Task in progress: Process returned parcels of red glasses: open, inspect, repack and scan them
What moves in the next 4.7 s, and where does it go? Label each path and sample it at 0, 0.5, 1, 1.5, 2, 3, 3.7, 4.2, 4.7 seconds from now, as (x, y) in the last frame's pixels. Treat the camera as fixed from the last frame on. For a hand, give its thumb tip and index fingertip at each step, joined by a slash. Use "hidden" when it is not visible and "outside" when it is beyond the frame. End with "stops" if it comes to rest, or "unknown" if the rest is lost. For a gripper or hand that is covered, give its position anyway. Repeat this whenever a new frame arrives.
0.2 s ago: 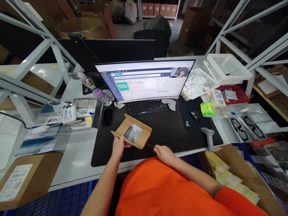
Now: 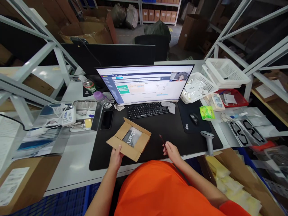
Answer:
small brown cardboard box: (130, 139) (131, 141) (134, 138) (133, 138) (126, 152) stops
black utility knife: (162, 140) (178, 112) (177, 115) (177, 115) hidden hidden hidden hidden hidden
frosted plastic bag with lettering: (132, 137) (132, 137) (132, 137) (121, 137) (133, 131) (121, 132) (125, 144) (130, 142) (128, 151)
black fabric pouch: hidden hidden hidden hidden (134, 123) (119, 134) hidden hidden hidden
left hand: (120, 143)/(119, 140) (121, 144)/(109, 136) (121, 132)/(120, 130) (114, 128)/(114, 132) (125, 132)/(116, 113) (113, 125)/(110, 119) (122, 142)/(125, 142) (126, 146)/(128, 137) (132, 144)/(124, 148)
right hand: (166, 143)/(163, 147) (179, 118)/(181, 114) (143, 145)/(137, 144) (133, 125)/(132, 127) (152, 111)/(151, 115) (149, 112)/(150, 112) (145, 132)/(142, 134) (151, 124)/(149, 128) (139, 140)/(136, 140)

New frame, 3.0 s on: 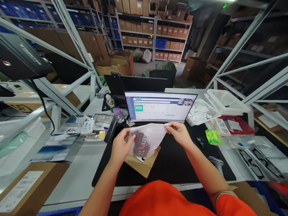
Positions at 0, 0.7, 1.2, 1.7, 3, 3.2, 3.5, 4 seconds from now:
frosted plastic bag with lettering: (146, 139) (152, 146) (155, 147) (153, 154) (156, 152) (163, 159) (135, 152) (160, 147)
black fabric pouch: (140, 143) hidden hidden hidden (153, 152) (153, 151) (153, 149) (154, 147)
left hand: (135, 135)/(133, 131) (145, 148)/(146, 149) (147, 152)/(148, 146) (150, 153)/(144, 155) (144, 148)/(155, 142) (151, 151)/(164, 146) (172, 161)/(182, 151) (132, 143)/(134, 140)
right hand: (165, 127)/(165, 128) (163, 143)/(159, 145) (166, 136)/(165, 140) (158, 148)/(155, 148) (162, 169)/(159, 170) (167, 158)/(158, 162) (154, 153)/(153, 150) unknown

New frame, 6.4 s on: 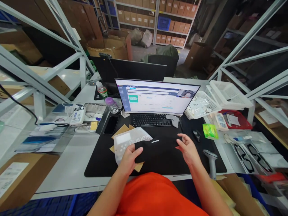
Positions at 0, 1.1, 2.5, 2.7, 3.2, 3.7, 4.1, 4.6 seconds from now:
frosted plastic bag with lettering: (128, 140) (128, 140) (128, 140) (128, 140) (128, 140) (140, 145) (140, 149) (148, 143)
black fabric pouch: (158, 153) (152, 165) (145, 158) (145, 157) (147, 155) (184, 158) (178, 158) (179, 144)
left hand: (143, 147)/(145, 145) (131, 170)/(130, 167) unknown
right hand: (178, 138)/(179, 134) (160, 153)/(162, 157) (162, 156)/(165, 146) (160, 158)/(162, 155) (169, 155)/(167, 156) (196, 150)/(193, 150) (189, 151)/(186, 151) (175, 139)/(174, 130)

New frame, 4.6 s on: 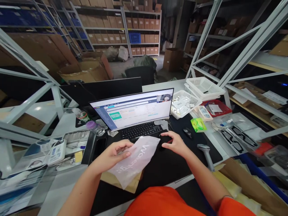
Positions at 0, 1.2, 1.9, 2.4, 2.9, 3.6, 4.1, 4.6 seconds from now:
frosted plastic bag with lettering: (135, 160) (142, 182) (168, 156) (172, 162) (176, 168) (167, 161) (168, 162) (165, 161)
black fabric pouch: (166, 150) hidden (181, 121) (196, 151) (188, 169) (153, 163) (161, 156) (151, 166)
left hand: (132, 153)/(134, 151) (128, 184)/(129, 186) (140, 155)/(153, 147) unknown
right hand: (160, 146)/(159, 136) (148, 174)/(152, 172) (189, 117)/(188, 113) (226, 139)/(211, 123) (216, 154)/(205, 151) (165, 153)/(155, 159) (168, 147)/(155, 128) (161, 163)/(145, 153)

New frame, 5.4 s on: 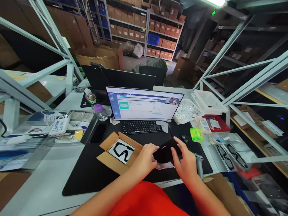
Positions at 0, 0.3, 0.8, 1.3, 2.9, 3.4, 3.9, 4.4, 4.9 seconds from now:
small brown cardboard box: (120, 154) (120, 154) (120, 154) (120, 154) (120, 154) (118, 157) (122, 159) (123, 161) (130, 160)
frosted plastic bag with lettering: (165, 166) (161, 164) (161, 162) (161, 171) hidden hidden (81, 167) stops
black fabric pouch: (166, 152) (160, 159) (165, 164) (161, 172) hidden hidden (83, 169) stops
white box with goggles picture: (122, 151) (122, 151) (122, 151) (122, 151) (122, 151) (122, 151) (122, 151) (124, 157) (128, 153)
left hand: (153, 162)/(160, 152) (153, 163)/(161, 154) (158, 164)/(157, 148) (157, 158)/(157, 162) unknown
right hand: (172, 151)/(169, 140) (166, 159)/(162, 159) (171, 164)/(170, 169) (174, 171)/(171, 177) (162, 160)/(157, 158) (121, 176)/(126, 163) (139, 171)/(137, 173) (136, 166)/(133, 165) (133, 183)/(135, 152)

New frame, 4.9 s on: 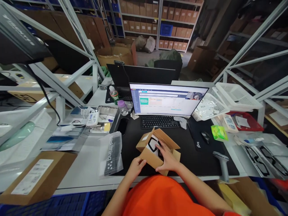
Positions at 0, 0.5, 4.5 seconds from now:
small brown cardboard box: (157, 152) (172, 147) (150, 157)
white box with goggles picture: (154, 146) hidden (183, 146)
left hand: (148, 162)/(147, 163) (164, 144)/(163, 140) (133, 153)/(140, 156)
right hand: (158, 173)/(157, 145) (172, 166)/(170, 145) (168, 148)/(168, 142)

